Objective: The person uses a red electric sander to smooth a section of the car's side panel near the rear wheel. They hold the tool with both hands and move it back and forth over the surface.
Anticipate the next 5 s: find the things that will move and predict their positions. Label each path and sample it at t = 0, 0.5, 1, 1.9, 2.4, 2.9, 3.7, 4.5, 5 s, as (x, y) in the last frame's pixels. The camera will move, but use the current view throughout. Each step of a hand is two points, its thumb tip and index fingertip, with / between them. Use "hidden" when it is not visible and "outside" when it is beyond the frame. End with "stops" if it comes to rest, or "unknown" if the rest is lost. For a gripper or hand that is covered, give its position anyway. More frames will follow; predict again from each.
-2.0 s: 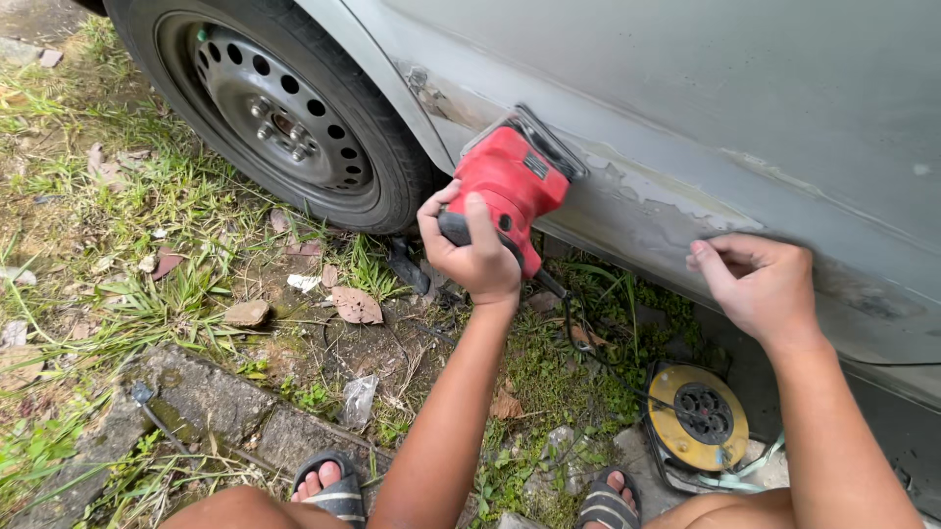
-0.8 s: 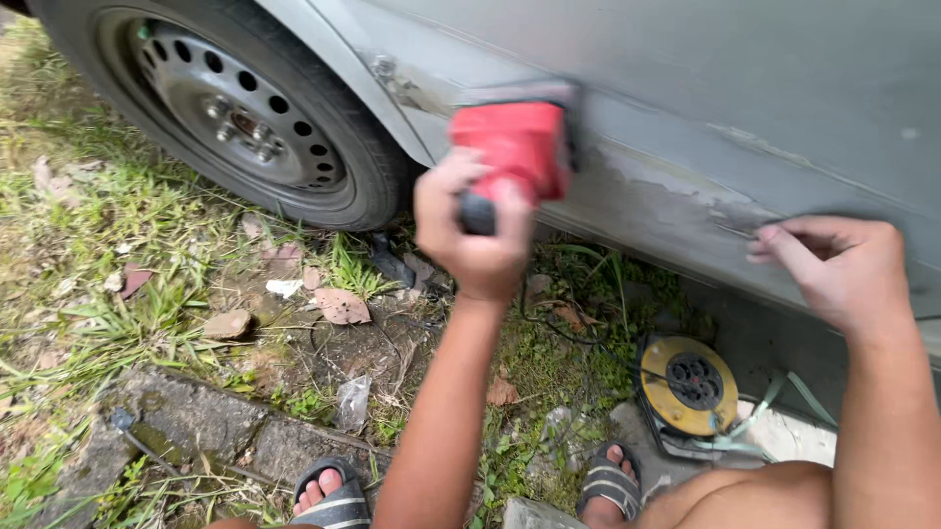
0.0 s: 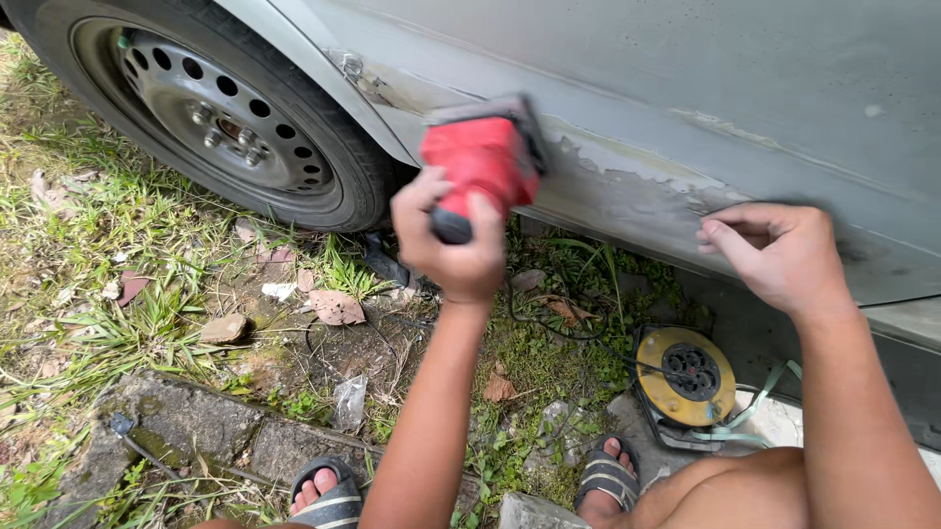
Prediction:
red electric sander: (481, 162) (573, 165) (627, 195) (605, 188) (588, 213) (611, 203) (599, 200) (606, 204) (607, 202)
left hand: (468, 204)/(452, 196) (570, 232)/(578, 219) (642, 275)/(635, 247) (584, 251)/(589, 256) (560, 266)/(568, 276) (621, 252)/(605, 269) (601, 241)/(584, 263) stops
right hand: (712, 234)/(705, 238) (585, 324)/(572, 222) (637, 337)/(635, 256) (580, 304)/(593, 250) (556, 302)/(573, 269) (635, 291)/(625, 273) (616, 246)/(609, 257) (627, 250)/(617, 261) (628, 246)/(616, 257)

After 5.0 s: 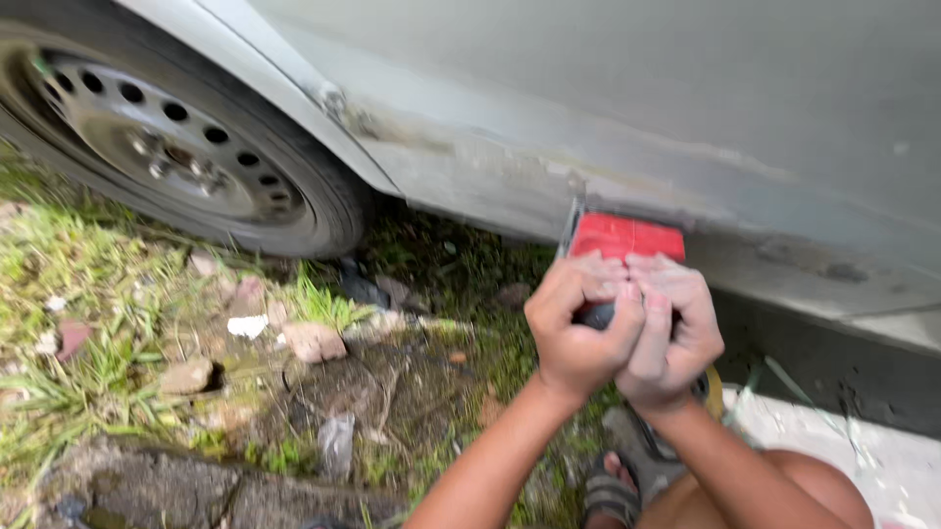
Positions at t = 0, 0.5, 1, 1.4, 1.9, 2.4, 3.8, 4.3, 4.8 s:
red electric sander: (626, 244) (630, 248) (619, 239) (596, 240) (567, 233) (592, 235) (633, 245) (586, 239) (571, 240)
left hand: (631, 290)/(614, 311) (641, 297)/(621, 318) (620, 284)/(608, 310) (597, 280)/(584, 304) (561, 270)/(552, 296) (589, 278)/(579, 307) (644, 295)/(628, 321) (582, 285)/(570, 310) (563, 284)/(554, 309)
right hand: (650, 290)/(637, 301) (659, 297)/(644, 306) (639, 285)/(628, 296) (619, 282)/(603, 296) (586, 279)/(570, 291) (610, 285)/(598, 297) (655, 296)/(650, 308) (596, 290)/(590, 301) (576, 288)/(574, 298)

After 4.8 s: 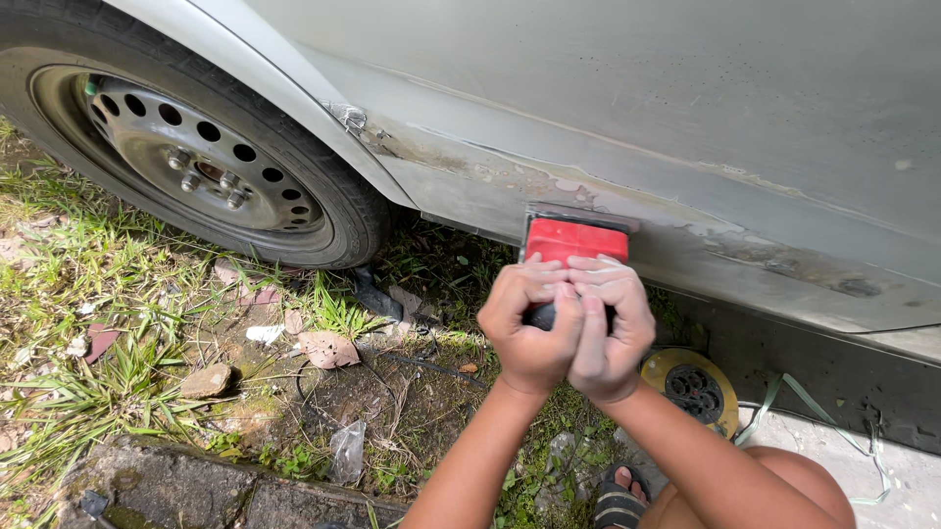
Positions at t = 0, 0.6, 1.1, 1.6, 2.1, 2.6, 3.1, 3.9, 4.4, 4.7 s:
red electric sander: (575, 247) (594, 244) (573, 246) (567, 253) (584, 244) (614, 260) (579, 267) (607, 246) (638, 245) (632, 251)
left hand: (567, 289)/(558, 314) (588, 293)/(574, 319) (566, 292)/(554, 317) (559, 297)/(550, 319) (575, 293)/(565, 315) (635, 321)/(621, 331) (581, 318)/(569, 332) (610, 304)/(601, 317) (651, 306)/(639, 317) (629, 305)/(623, 315)
right hand: (579, 294)/(578, 303) (597, 299)/(594, 308) (582, 300)/(575, 307) (570, 304)/(567, 309) (586, 299)/(582, 306) (644, 320)/(625, 323) (584, 325)/(577, 319) (624, 311)/(606, 309) (659, 312)/(638, 308) (642, 329)/(629, 303)

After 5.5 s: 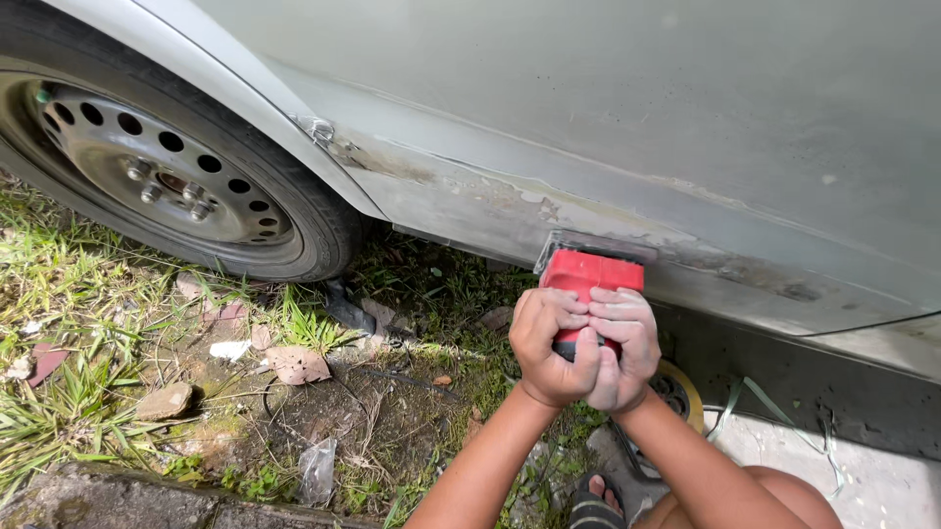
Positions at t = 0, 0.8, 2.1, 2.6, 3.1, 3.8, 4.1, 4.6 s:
red electric sander: (591, 279) (588, 255) (559, 250) (595, 261) (574, 254) (586, 232) (551, 248) (592, 263)
left hand: (590, 333)/(584, 336) (579, 321)/(574, 333) (560, 313)/(540, 314) (622, 322)/(603, 326) (562, 307)/(547, 317) (509, 268)/(506, 270) (474, 279)/(485, 292) (547, 286)/(531, 299)
right hand: (599, 340)/(592, 331) (598, 336)/(592, 324) (541, 362)/(547, 312) (615, 370)/(610, 327) (548, 371)/(557, 313) (581, 369)/(568, 297) (559, 362)/(544, 309) (596, 376)/(574, 318)

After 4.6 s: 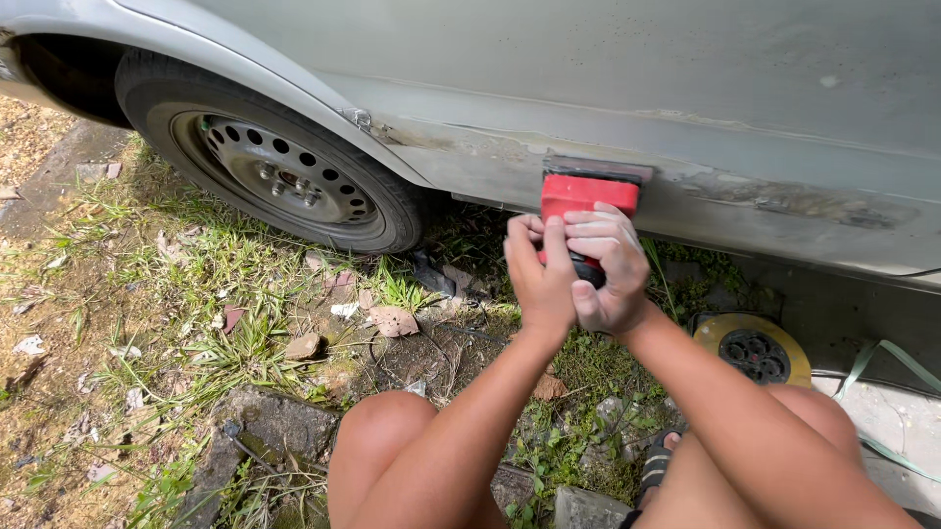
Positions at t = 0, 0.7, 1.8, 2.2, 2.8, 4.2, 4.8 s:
red electric sander: (588, 203) (612, 209) (588, 184) (704, 203) (463, 147) (787, 230) (786, 243)
left hand: (555, 229)/(545, 243) (589, 239)/(578, 253) (541, 214)/(532, 228) (717, 235)/(649, 236) (433, 189)/(429, 185) (841, 386)/(766, 253) (833, 395)/(799, 271)
right hand: (576, 300)/(570, 253) (616, 319)/(600, 264) (565, 308)/(555, 240) (711, 326)/(702, 256) (457, 216)/(432, 198) (790, 317)/(809, 280) (799, 327)/(823, 285)

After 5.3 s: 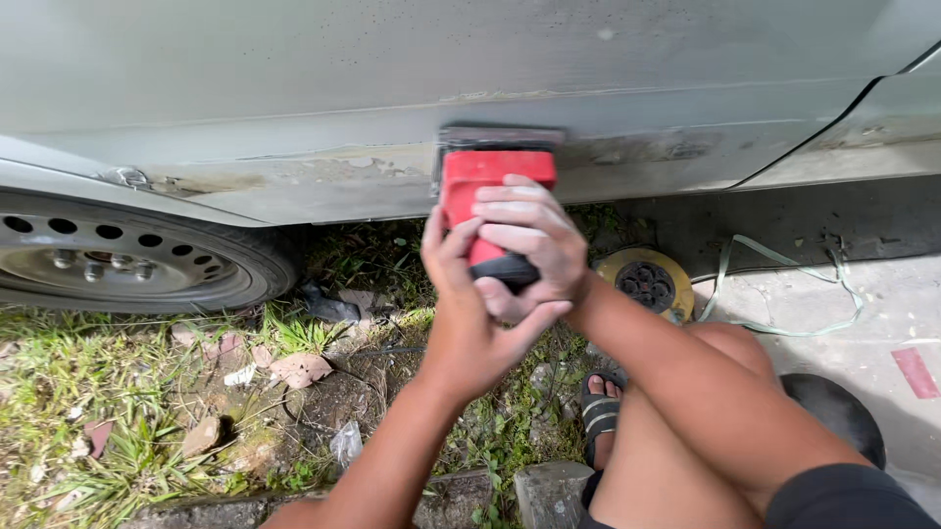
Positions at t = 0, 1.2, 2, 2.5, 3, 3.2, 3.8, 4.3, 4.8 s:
red electric sander: (497, 185) (527, 194) (541, 194) (513, 195) (557, 189) (493, 188) (474, 195) (500, 215) (539, 205)
left hand: (561, 319)/(476, 233) (591, 319)/(497, 236) (593, 316)/(511, 235) (571, 313)/(489, 247) (615, 312)/(537, 241) (557, 311)/(468, 242) (539, 309)/(449, 259) (558, 314)/(482, 270) (601, 309)/(526, 263)
right hand: (487, 292)/(485, 240) (512, 304)/(506, 253) (522, 297)/(525, 247) (498, 304)/(497, 256) (539, 295)/(544, 246) (475, 298)/(479, 247) (453, 305)/(455, 258) (484, 309)/(488, 270) (530, 300)/(531, 260)

